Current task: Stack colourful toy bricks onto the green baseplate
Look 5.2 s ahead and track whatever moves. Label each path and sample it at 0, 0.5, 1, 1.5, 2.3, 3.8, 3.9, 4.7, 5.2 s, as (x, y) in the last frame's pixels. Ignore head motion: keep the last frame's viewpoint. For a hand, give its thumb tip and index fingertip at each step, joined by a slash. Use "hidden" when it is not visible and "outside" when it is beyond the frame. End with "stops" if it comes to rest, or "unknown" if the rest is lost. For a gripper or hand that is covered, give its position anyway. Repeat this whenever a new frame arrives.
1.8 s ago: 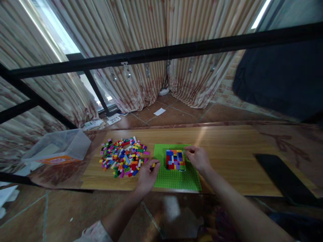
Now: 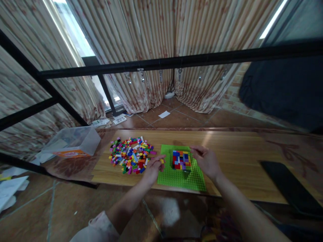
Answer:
small yellow brick: (162, 161) (181, 163) (181, 163) (183, 158) (188, 164) hidden hidden hidden hidden
left hand: (162, 162)/(166, 157) (183, 164)/(181, 156) (182, 164)/(181, 161) (173, 159)/(174, 157) (173, 160)/(176, 161) (161, 162)/(164, 159) stops
right hand: (191, 150)/(187, 149) (179, 166)/(174, 163) (180, 167)/(176, 168) (182, 162)/(180, 158) (188, 157)/(183, 156) (186, 154)/(179, 149) (186, 154)/(180, 149) (184, 153)/(184, 153) (186, 149)/(185, 149)

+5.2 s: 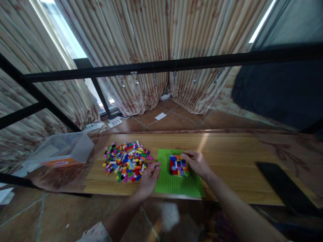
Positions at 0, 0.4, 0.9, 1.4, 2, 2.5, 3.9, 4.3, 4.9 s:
small yellow brick: hidden (159, 168) (178, 176) (184, 169) (189, 162) (183, 162) (184, 157) stops
light purple brick: hidden (165, 168) (168, 171) (172, 174) (181, 170) (178, 169) hidden hidden hidden
left hand: (159, 167)/(161, 165) (159, 159)/(166, 162) (171, 159)/(185, 164) (172, 164)/(176, 166) (180, 166)/(182, 168) (185, 161)/(182, 166) (163, 167)/(167, 165) stops
right hand: (184, 153)/(182, 153) (188, 156)/(184, 156) (181, 176)/(174, 170) (188, 163)/(184, 163) (189, 162)/(189, 162) (185, 165)/(181, 161) (186, 159)/(184, 159) (186, 160)/(184, 160) (187, 154)/(186, 154)

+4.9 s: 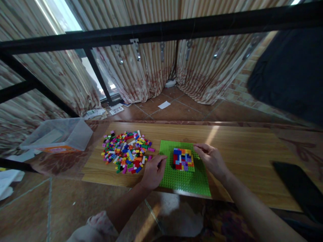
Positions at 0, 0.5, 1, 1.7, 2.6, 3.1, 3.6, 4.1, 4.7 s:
magenta brick: hidden (151, 150) (151, 150) (151, 150) (151, 150) (160, 147) (183, 167) (203, 158) (193, 156)
left hand: (165, 161)/(169, 159) (165, 161)/(168, 160) (159, 159)/(162, 153) (150, 162)/(154, 155) (148, 150)/(152, 151) (163, 152)/(163, 151) (187, 176)/(185, 170) (171, 166)/(172, 157) (172, 167)/(173, 158)
right hand: (194, 149)/(192, 148) (189, 150)/(188, 152) (200, 147)/(194, 152) (199, 160)/(194, 162) (197, 162)/(193, 165) (193, 161)/(188, 160) (184, 169)/(180, 170) (201, 158)/(201, 161) (192, 155)/(192, 156)

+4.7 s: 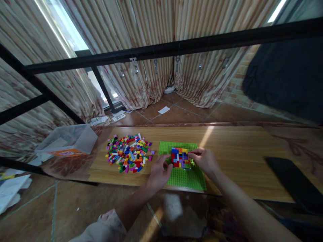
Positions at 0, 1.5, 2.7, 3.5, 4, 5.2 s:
pink brick: hidden hidden (146, 158) (171, 157) (185, 156) (186, 156)
left hand: (170, 165)/(171, 157) (173, 167)/(175, 159) (146, 161)/(149, 157) (173, 160)/(173, 159) (187, 158)/(186, 158) (189, 158)/(191, 160)
right hand: (189, 154)/(189, 155) (184, 153)/(192, 160) (201, 159)/(204, 168) (202, 159)/(203, 167) (201, 160)/(202, 167) (200, 162)/(201, 169)

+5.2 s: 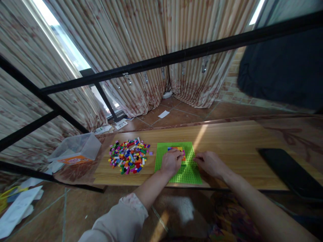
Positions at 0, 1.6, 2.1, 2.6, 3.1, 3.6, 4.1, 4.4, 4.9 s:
dark blue brick: (139, 169) (139, 169) (138, 171) (144, 167) (186, 170) (190, 161) (182, 158) stops
right hand: (194, 158)/(196, 165) (198, 161)/(201, 167) (198, 162)/(203, 169) unknown

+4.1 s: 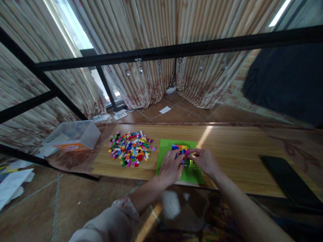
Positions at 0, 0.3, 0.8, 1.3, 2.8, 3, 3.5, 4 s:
white brick: hidden hidden hidden hidden (170, 153) (174, 156) (164, 179) (168, 175)
left hand: (183, 166)/(186, 156) (183, 166)/(187, 156) (182, 166)/(187, 156) (169, 165)/(173, 155) (168, 157)/(168, 157) (174, 160)/(173, 160) (172, 185)/(166, 184) (175, 179)/(168, 179)
right hand: (189, 156)/(188, 154) (189, 156)/(188, 153) (186, 156)/(188, 151) (204, 148)/(201, 154) (178, 153)/(176, 153) (179, 154)/(177, 157) (166, 176)/(165, 179) (169, 171)/(170, 177)

